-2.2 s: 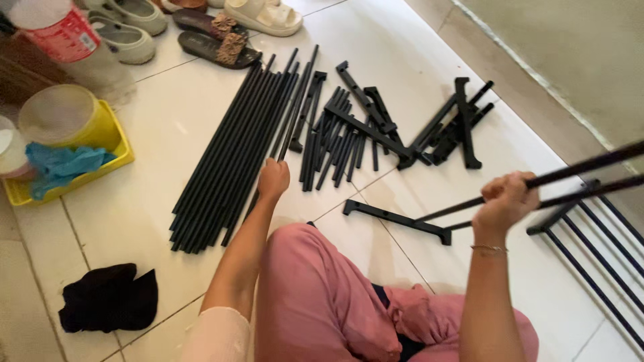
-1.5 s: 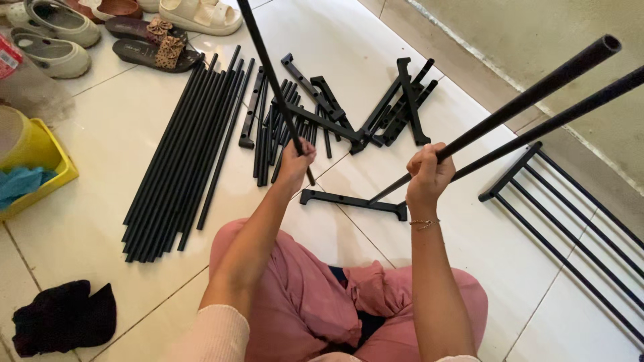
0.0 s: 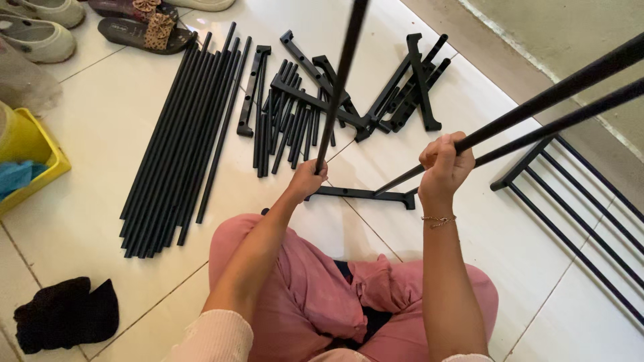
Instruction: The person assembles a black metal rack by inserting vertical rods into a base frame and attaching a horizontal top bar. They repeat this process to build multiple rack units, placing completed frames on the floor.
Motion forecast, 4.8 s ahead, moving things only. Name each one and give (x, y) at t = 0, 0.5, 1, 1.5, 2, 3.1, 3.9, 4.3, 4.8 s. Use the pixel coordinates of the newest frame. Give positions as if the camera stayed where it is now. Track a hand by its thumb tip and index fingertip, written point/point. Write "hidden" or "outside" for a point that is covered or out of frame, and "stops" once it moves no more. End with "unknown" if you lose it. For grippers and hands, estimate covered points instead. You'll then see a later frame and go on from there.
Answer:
long black rod: (340, 82) (307, 83) (337, 87) (359, 86) (368, 73) (414, 80) (370, 62) (375, 57) (352, 53)
long black rod: (224, 131) (224, 131) (224, 131) (224, 131) (224, 131) (237, 126) (231, 51) (271, 53) (433, 103)
left hand: (321, 177)/(322, 175) (321, 176)/(320, 175) (320, 179)/(320, 178) (323, 183)/(323, 183) (326, 184)/(327, 183) (244, 178)/(237, 181) (326, 176)/(335, 151) (333, 181)/(340, 159) (323, 168)/(324, 157)
right hand: (447, 134)/(444, 156) (450, 133)/(447, 155) (450, 134)/(448, 156) (451, 138)/(465, 134) (322, 135)/(324, 129) (349, 138)/(347, 139) (327, 148)/(323, 143) (315, 157)/(323, 141) (348, 153)/(350, 136)

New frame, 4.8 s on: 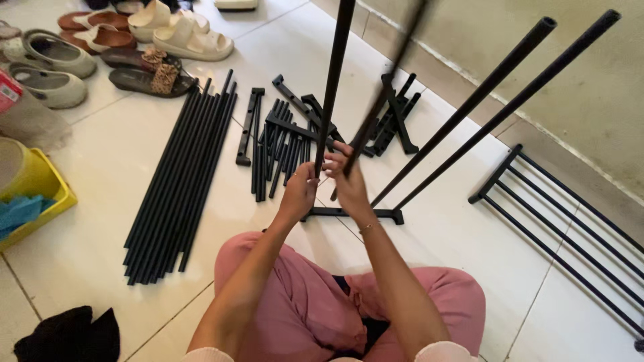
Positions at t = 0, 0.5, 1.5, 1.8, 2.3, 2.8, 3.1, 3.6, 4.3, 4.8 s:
long black rod: (333, 85) (341, 101) (362, 105) (344, 96) (341, 101) (349, 106) (368, 109) (386, 131) (413, 164) (374, 136)
long black rod: (380, 99) (421, 97) (398, 76) (397, 86) (401, 117) stops
black end bracket with holes: (249, 126) (249, 126) (249, 126) (249, 126) (249, 126) (249, 126) (249, 126) (256, 138) (249, 117) (263, 152)
left hand: (316, 181)/(316, 171) (316, 180)/(313, 165) (326, 179)/(320, 160) (335, 158)/(331, 154) (337, 156)/(334, 157) (339, 161)/(334, 160) (344, 165)/(339, 161) (363, 185)/(360, 182) (364, 190)/(363, 188) (343, 183)/(335, 181)
right hand: (336, 163)/(336, 150) (350, 174)/(353, 194) (345, 185)/(347, 200) (341, 192)/(343, 204) (346, 226)/(357, 210) (321, 241)/(321, 233) (281, 230)/(279, 221) (250, 185)/(243, 167) (244, 161)/(247, 158) (283, 189)/(284, 185)

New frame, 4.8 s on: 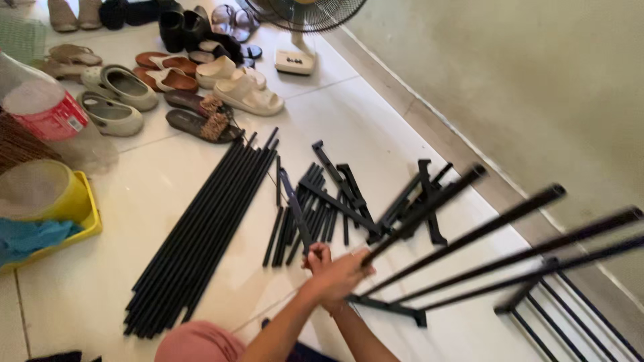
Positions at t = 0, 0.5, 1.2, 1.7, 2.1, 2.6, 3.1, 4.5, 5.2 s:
long black rod: (413, 225) (389, 194) (377, 244) (405, 284) (402, 271) (401, 276) (395, 247) (385, 267) (385, 264)
black end bracket with holes: (296, 213) (360, 320) (631, 246) (548, 184) (532, 179) (566, 198) (572, 178) (590, 183) (576, 174)
left hand: (374, 268)/(365, 262) (368, 257)/(361, 254) (406, 248)/(402, 223) (472, 218)/(417, 114) (466, 188)/(455, 158) (458, 193)/(446, 134) (441, 177)/(413, 133) (439, 180)/(426, 123) (437, 182)/(414, 123)
right hand: (310, 256)/(310, 251) (392, 359)/(400, 355) outside outside outside (502, 210)/(470, 147) (488, 167)/(446, 132) (478, 199)/(455, 139) (475, 182)/(436, 137)

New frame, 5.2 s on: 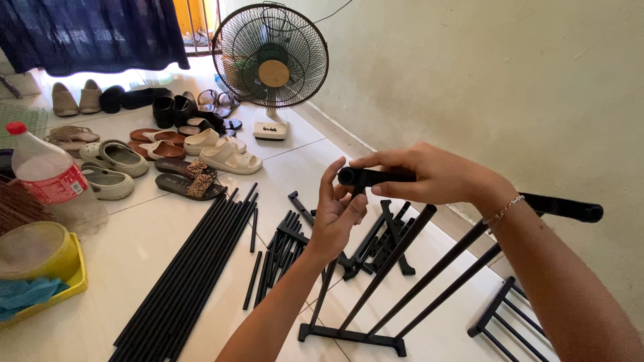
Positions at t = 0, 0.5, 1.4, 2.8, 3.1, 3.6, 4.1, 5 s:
long black rod: (332, 263) (331, 266) (336, 266) (346, 259) (348, 261) (352, 260) (349, 258) (350, 251)
black end bracket with holes: (471, 195) (472, 205) (458, 207) (451, 200) (444, 199) (441, 200) (434, 199) (429, 200)
left hand: (361, 199)/(344, 162) (357, 197)/(345, 165) (346, 197)/(337, 167) (439, 218)/(415, 190) (437, 218)/(406, 192) (436, 217)/(406, 192) (423, 214)/(399, 195) (411, 210)/(398, 193)
right hand: (374, 192)/(352, 167) (372, 202)/(350, 171) (423, 213)/(427, 184) (429, 234)/(441, 229) (467, 220)/(487, 209) (456, 215)/(452, 209) (450, 218)/(450, 209) (451, 223)/(440, 216)

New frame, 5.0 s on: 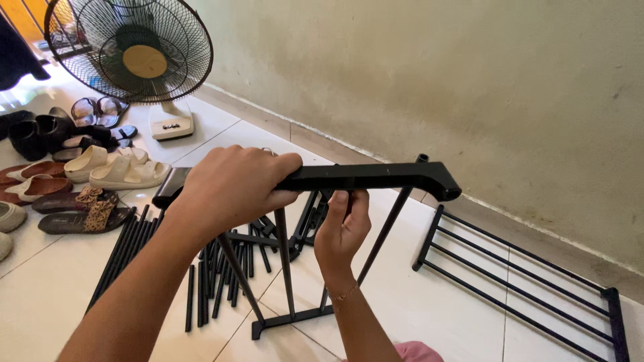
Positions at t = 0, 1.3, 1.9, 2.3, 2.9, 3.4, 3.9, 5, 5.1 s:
long black rod: (233, 263) (235, 268) (228, 269) (230, 265) (249, 255) (240, 274) (247, 259) (233, 252) (232, 253)
long black rod: (285, 256) (284, 258) (279, 259) (278, 254) (285, 234) (277, 247) (279, 234) (277, 245) (277, 242)
long black rod: (333, 261) (333, 252) (329, 251) (326, 247) (333, 228) (324, 239) stops
long black rod: (380, 238) (380, 257) (376, 248) (371, 238) (371, 198) (351, 224) (347, 204) (362, 230) (358, 226)
black end bracket with holes: (300, 317) (300, 317) (300, 317) (300, 317) (300, 317) (300, 317) (300, 317) (301, 334) (320, 335)
black end bracket with holes: (310, 178) (296, 179) (288, 177) (288, 178) (292, 181) (294, 184) (294, 183) (288, 143) (287, 145)
left hand: (292, 195)/(276, 180) (286, 194)/(273, 175) (278, 196)/(267, 179) (281, 194)/(269, 175) (286, 205)/(268, 186) (288, 203)/(275, 181) (288, 205)/(269, 187) (274, 157)/(275, 141) (277, 161)/(276, 145)
right hand: (341, 194)/(332, 188) (398, 188)/(400, 171) (403, 188)/(412, 164) (386, 185)/(407, 168) (400, 184)/(423, 169) (336, 200)/(347, 163) (330, 188)/(348, 160) (371, 156)/(402, 124) (372, 153)/(398, 124)

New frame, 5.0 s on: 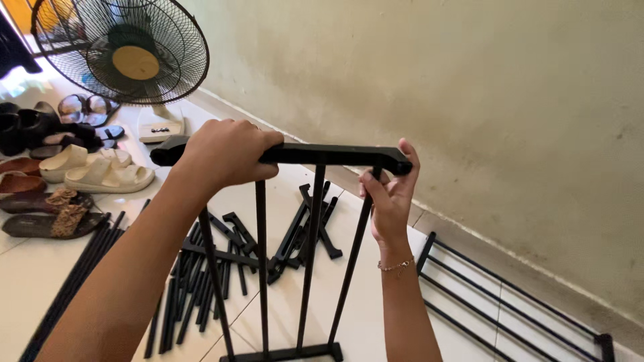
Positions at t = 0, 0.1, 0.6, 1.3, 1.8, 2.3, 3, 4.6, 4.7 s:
long black rod: (213, 266) (212, 267) (225, 249) (247, 209) (215, 239) (216, 242) (217, 237) (221, 234) (212, 242)
long black rod: (263, 261) (263, 259) (264, 230) (273, 197) (261, 219) (268, 237) (266, 227) (276, 226) (273, 240)
long black rod: (310, 256) (311, 256) (311, 222) (317, 190) (306, 212) (314, 235) (309, 226) (322, 228) (321, 241)
long black rod: (354, 256) (353, 256) (353, 220) (352, 187) (345, 212) (353, 239) (347, 231) (363, 231) (359, 247)
black end bracket with holes: (282, 354) (301, 356) (281, 284) (285, 276) (281, 289) (285, 300) (286, 305) (284, 294) (283, 291)
black end bracket with holes: (284, 154) (283, 156) (292, 171) (281, 150) (283, 143) (297, 150) (298, 140) (302, 156) (298, 176)
left hand: (268, 167)/(270, 151) (271, 172)/(271, 155) (282, 175)/(270, 164) (280, 156)/(264, 146) (281, 162)/(265, 137) (275, 144)/(261, 151) (270, 131)/(258, 140) unknown
right hand: (369, 174)/(404, 143) (371, 171)/(400, 144) (411, 169)/(421, 163) (415, 151)/(420, 155) (417, 138)/(398, 140) (323, 129)/(342, 144) (318, 118)/(328, 133) (355, 134)/(380, 159) (351, 168)/(401, 189)

